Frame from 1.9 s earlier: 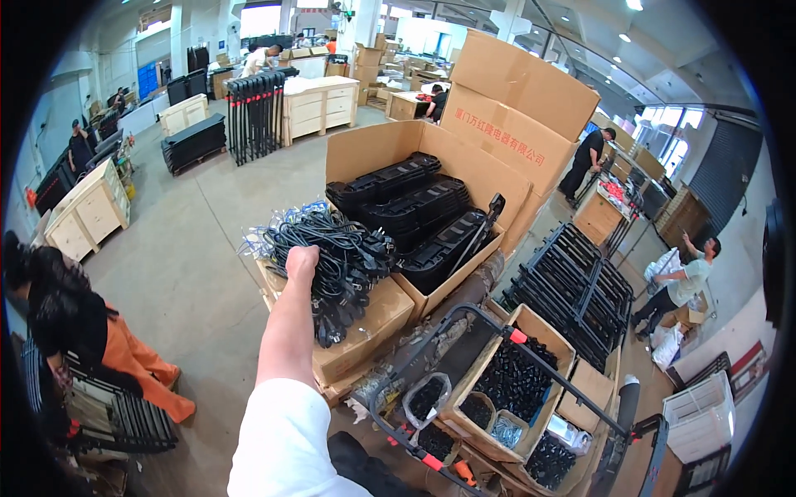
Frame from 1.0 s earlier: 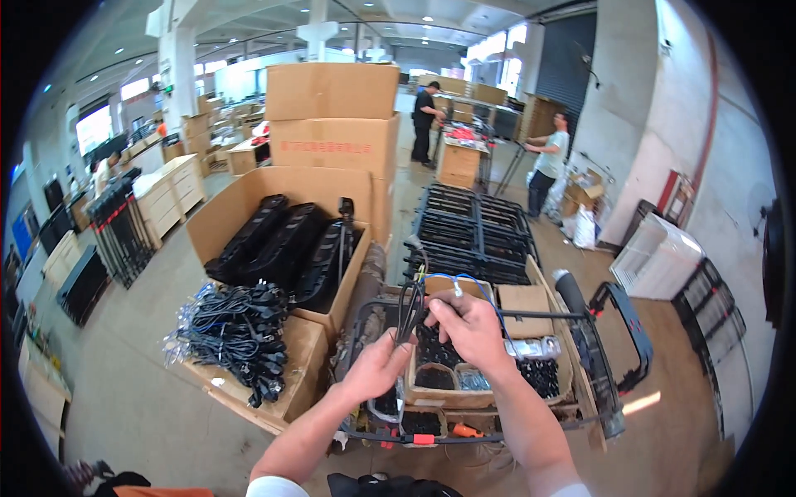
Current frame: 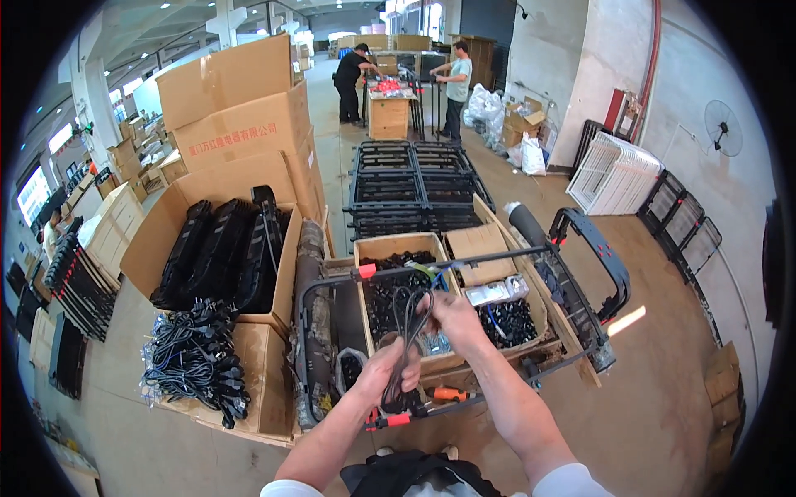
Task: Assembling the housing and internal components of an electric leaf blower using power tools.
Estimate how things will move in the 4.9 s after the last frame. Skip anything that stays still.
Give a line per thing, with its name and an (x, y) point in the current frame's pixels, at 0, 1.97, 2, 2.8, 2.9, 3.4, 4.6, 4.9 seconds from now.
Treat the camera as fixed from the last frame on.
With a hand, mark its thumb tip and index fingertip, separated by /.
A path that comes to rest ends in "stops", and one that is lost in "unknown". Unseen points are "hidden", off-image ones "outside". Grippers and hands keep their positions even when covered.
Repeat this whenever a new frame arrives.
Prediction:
black power cord with colored wire ends: (405, 342) (460, 453) (457, 454) (370, 457) (369, 454) (376, 454) (365, 457) (360, 454)
left hand: (399, 340)/(412, 364) (441, 442)/(440, 434) (437, 444)/(435, 437) (347, 441)/(349, 443) (348, 440)/(352, 441) (352, 438)/(354, 440) (349, 444)/(347, 444) (348, 443)/(346, 443)
right hand: (432, 292)/(425, 308) (470, 459)/(473, 452) (466, 461)/(468, 455) (366, 461)/(371, 463) (366, 458)/(371, 460) (372, 456)/(378, 459) (364, 461)/(370, 472) (361, 462)/(366, 474)

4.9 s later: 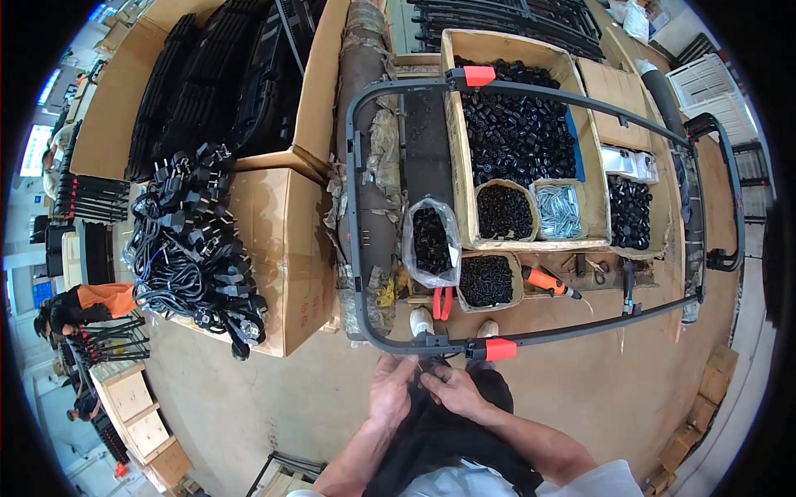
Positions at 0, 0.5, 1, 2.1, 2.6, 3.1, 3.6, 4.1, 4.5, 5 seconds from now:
black power cord with colored wire ends: (425, 368) (436, 366) (436, 366) (415, 359) (418, 357) (416, 323) (413, 320) (415, 317) (434, 309) (432, 309)
left hand: (413, 355)/(410, 355) (413, 360)/(417, 359) (417, 358)/(421, 355) (411, 380)/(414, 378) (409, 385)/(418, 384) (411, 384)/(421, 384) (417, 346)/(429, 344) (422, 343)/(428, 341) stops
right hand: (424, 377)/(427, 389) (436, 374)/(439, 389) (438, 373)/(441, 387) (442, 325)/(460, 314) (421, 283)/(421, 285) (408, 223)/(405, 226) (394, 265)/(408, 276) (386, 271)/(396, 265) (444, 253)/(443, 245) (431, 248)/(436, 236)

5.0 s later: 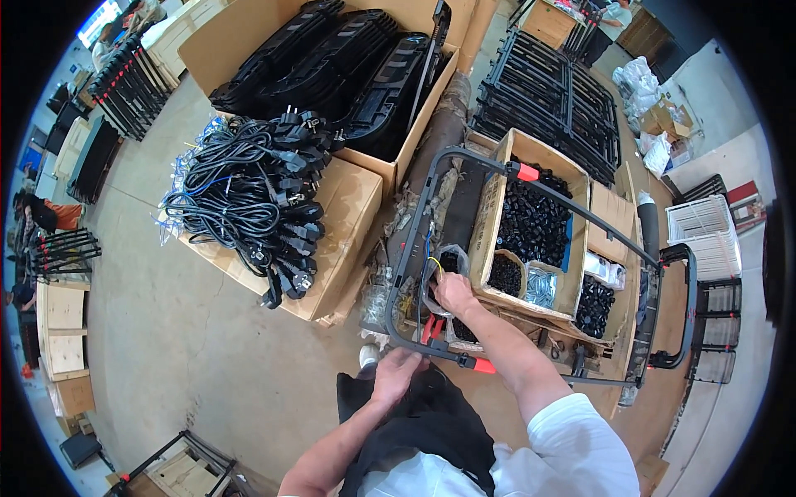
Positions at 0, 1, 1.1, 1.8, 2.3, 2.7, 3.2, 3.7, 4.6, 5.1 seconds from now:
black power cord with colored wire ends: (423, 333) (416, 312) (417, 310) (408, 330) (408, 335) (410, 339) (426, 343) (419, 346) (415, 349) (400, 343)
red-handled pliers: (433, 327) (433, 327) (433, 327) (433, 327) (433, 327) (433, 327) hidden hidden (449, 325) (435, 384)
left hand: (418, 354)/(421, 355) (413, 352)/(417, 350) (411, 351)/(413, 348) (413, 346)/(412, 347) (412, 354)/(413, 362) (402, 364)/(405, 362) (401, 365)/(408, 360) (399, 366)/(403, 370) (394, 366)/(398, 368) (401, 362)/(407, 364)
right hand: (434, 286)/(440, 279) (408, 359)/(405, 338) (404, 361)/(404, 340) (435, 357)/(431, 357) (419, 356)/(412, 354) (410, 363)/(404, 352) (418, 364)/(421, 352) (411, 369)/(407, 361) (419, 335)/(437, 317) (424, 394)/(430, 392)

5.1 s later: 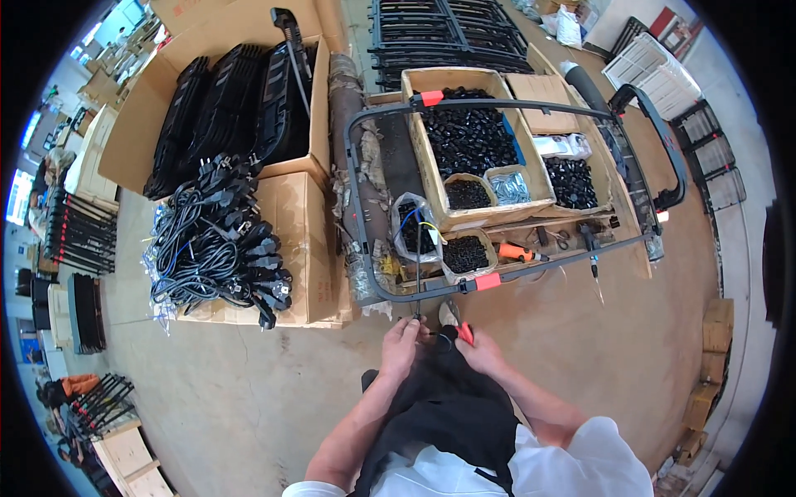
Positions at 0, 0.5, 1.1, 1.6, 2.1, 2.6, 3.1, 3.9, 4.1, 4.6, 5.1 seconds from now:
black power cord with colored wire ends: (418, 311) (419, 305) (427, 317) (418, 325) (416, 314) (413, 285) (410, 308) (423, 300) stops
red-handled pliers: (460, 327) (445, 333) (455, 330) (443, 342) (431, 345) (422, 341) (443, 336) (441, 280) (435, 278) stops
black vented plastic housing cover: (281, 106) (281, 106) (281, 106) (281, 106) (281, 106) (281, 106) (281, 106) (281, 106) (290, 93) (233, 85) (393, 192)
left hand: (416, 322)/(424, 322) (413, 316)/(419, 315) (412, 305)/(415, 309) (408, 299)/(413, 307) (417, 273)/(400, 275) (419, 265)/(406, 270) (419, 263)/(406, 268) (337, 180)/(328, 169) (291, 139)/(275, 130) (216, 128)/(226, 132) (369, 262)/(353, 255)
right hand: (456, 342)/(462, 339) (454, 355)/(454, 319) (456, 349)/(451, 310) (438, 359)/(445, 319) (430, 356)/(443, 317) (423, 352)/(440, 317) (441, 345)/(447, 323) (427, 294)/(432, 286) (431, 307)/(436, 306) (482, 271)/(474, 267) (404, 222)/(399, 220)

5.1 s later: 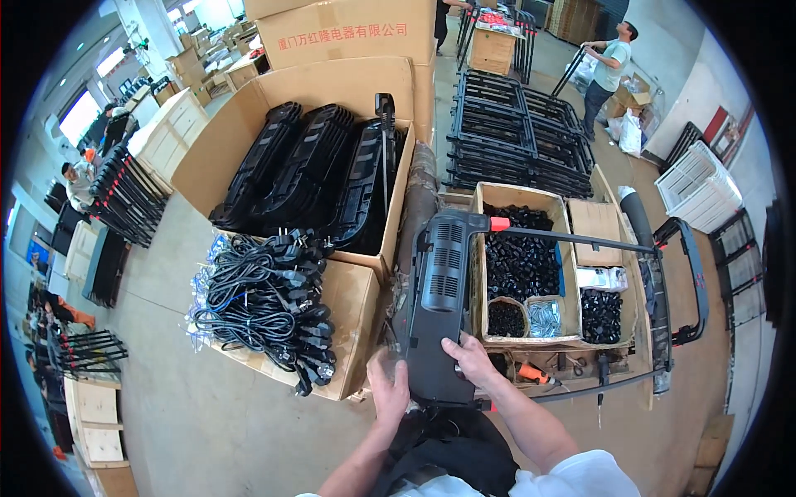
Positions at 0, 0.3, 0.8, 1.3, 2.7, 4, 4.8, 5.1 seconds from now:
orange pneumatic screwdriver: (534, 373) (534, 373) (534, 373) (534, 373) (573, 431) (595, 350) (493, 313) (449, 293)
left hand: (402, 364)/(390, 353) (412, 365)/(398, 345) (430, 354)/(424, 340) (472, 380)/(481, 382) (485, 354)/(483, 363) (489, 338)/(496, 342) (434, 320)/(449, 319) (434, 324)/(449, 324)
right hand: (443, 341)/(438, 334) (437, 347)/(436, 343) (497, 339)/(493, 340) (535, 428)/(528, 434) (552, 426)/(552, 418) (560, 363)/(572, 332) (482, 330)/(485, 297) (442, 309)/(446, 278)

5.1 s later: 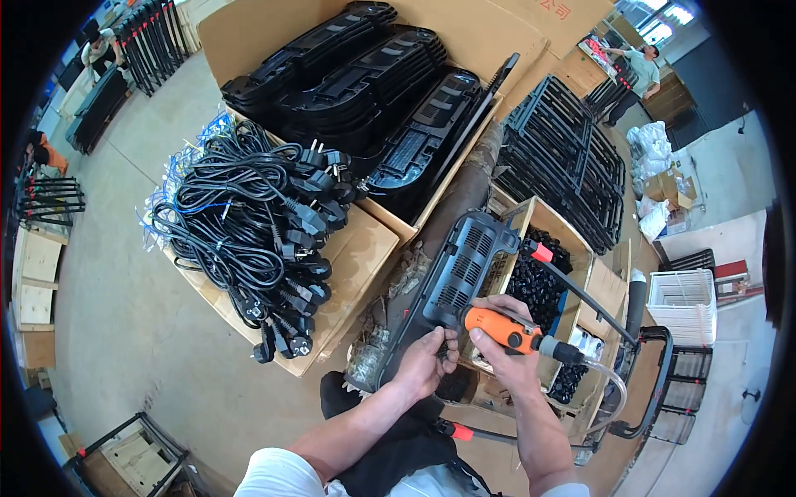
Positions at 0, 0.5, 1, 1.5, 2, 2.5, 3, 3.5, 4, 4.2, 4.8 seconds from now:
black vented plastic housing cover: (445, 296) (445, 296) (440, 312) (443, 307) (436, 309) stops
orange pneumatic screwdriver: (502, 331) (503, 318) (510, 318) (489, 319) (471, 311) (488, 326) (535, 422) (519, 454) (496, 464) (492, 466) (473, 453)
left hand: (437, 327)/(452, 334) (430, 339)/(440, 338) (420, 334)/(409, 306) (417, 335)/(410, 310) (408, 356)/(422, 359) (426, 367)/(442, 372) (438, 385)/(451, 385) (436, 418)/(444, 413) (426, 424)/(435, 427) (426, 422)/(436, 425) (425, 431)/(438, 432)
right hand: (475, 334)/(493, 301) (474, 323)/(492, 290) (482, 323)/(502, 289) (460, 324)/(474, 292) (443, 320)/(448, 297) (458, 332)/(471, 299) (512, 427)/(532, 397) (497, 459)/(515, 436) (476, 468)/(493, 446) (470, 469)/(486, 449) (452, 455)/(464, 433)

